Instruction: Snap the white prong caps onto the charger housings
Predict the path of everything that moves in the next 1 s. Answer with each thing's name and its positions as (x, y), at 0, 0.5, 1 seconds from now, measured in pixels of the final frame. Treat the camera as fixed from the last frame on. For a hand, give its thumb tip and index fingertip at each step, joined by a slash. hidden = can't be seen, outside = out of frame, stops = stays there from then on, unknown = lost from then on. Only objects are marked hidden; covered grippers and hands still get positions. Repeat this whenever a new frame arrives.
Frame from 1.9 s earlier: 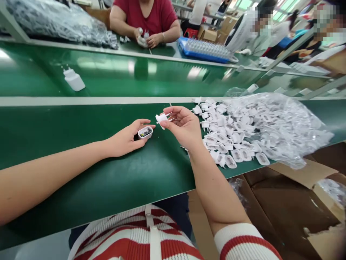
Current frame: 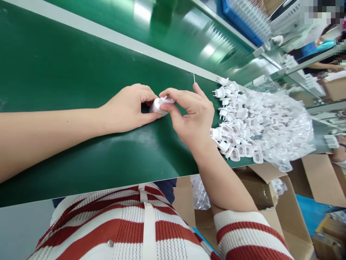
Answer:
white charger housing: (156, 108) (156, 107) (164, 104)
left hand: (163, 115)/(157, 113) (163, 115)/(156, 113) (167, 114)/(167, 96)
right hand: (167, 101)/(158, 100) (166, 101)/(157, 103) (160, 103)/(174, 64)

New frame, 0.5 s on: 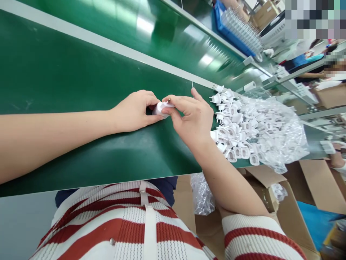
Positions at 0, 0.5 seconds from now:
white charger housing: (158, 110) (166, 107)
left hand: (165, 117)/(158, 116) (168, 116)/(168, 100)
right hand: (167, 105)/(159, 106) (162, 107)/(174, 74)

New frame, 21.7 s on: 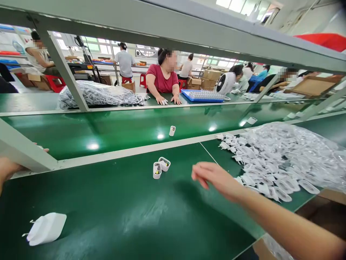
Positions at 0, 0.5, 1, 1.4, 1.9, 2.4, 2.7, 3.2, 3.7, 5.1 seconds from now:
white charger housing: (172, 131) (164, 130) (185, 154) (187, 158) stops
white charger housing: hidden hidden outside (210, 204) (210, 203) (201, 194) (201, 195) (208, 195) (208, 199) (184, 154)
white prong cap: hidden hidden hidden hidden (241, 156) (250, 183) (272, 226) (235, 193) (227, 206) (200, 157)
right hand: (190, 166)/(194, 180) (159, 131)/(161, 129) (176, 161)/(179, 148) (231, 162)/(225, 157) (234, 158)/(235, 151) (216, 164)/(204, 154) (213, 184)/(200, 170) (213, 177)/(204, 168) (201, 186)/(197, 180) (231, 186)/(225, 171)

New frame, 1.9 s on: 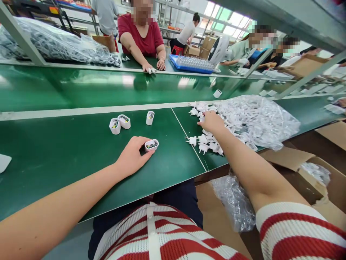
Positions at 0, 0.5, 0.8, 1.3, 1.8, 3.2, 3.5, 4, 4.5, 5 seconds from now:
white charger housing: (151, 146) (146, 139) (141, 138) (145, 134) (142, 137) (121, 92) (102, 91) (93, 87) stops
white prong cap: (202, 118) (169, 116) (137, 121) (150, 121) (140, 132) (117, 84) (100, 85) (91, 79) stops
white charger housing: (115, 126) (115, 126) (115, 126) (115, 126) (115, 126) (115, 126) (115, 126) (115, 126) (116, 143) (132, 142)
white prong cap: (192, 141) (192, 141) (192, 141) (192, 141) (192, 141) (192, 141) (192, 141) (179, 129) (133, 134) (146, 130)
left hand: (154, 150)/(154, 145) (149, 144)/(148, 137) (151, 144)/(147, 137) (151, 144)/(148, 138) (151, 144)/(149, 138) (124, 104)/(116, 98) (106, 97)/(100, 94) (125, 129)/(111, 111) (122, 145)/(117, 134) (137, 145)/(135, 139)
right hand: (200, 122)/(203, 117) (168, 117)/(163, 111) (152, 127)/(147, 119) (156, 123)/(155, 120) (149, 134)/(148, 130) (187, 142)/(185, 130) (183, 135)/(183, 129) (177, 131)/(173, 128) (151, 130)/(144, 130) (146, 139)/(146, 134)

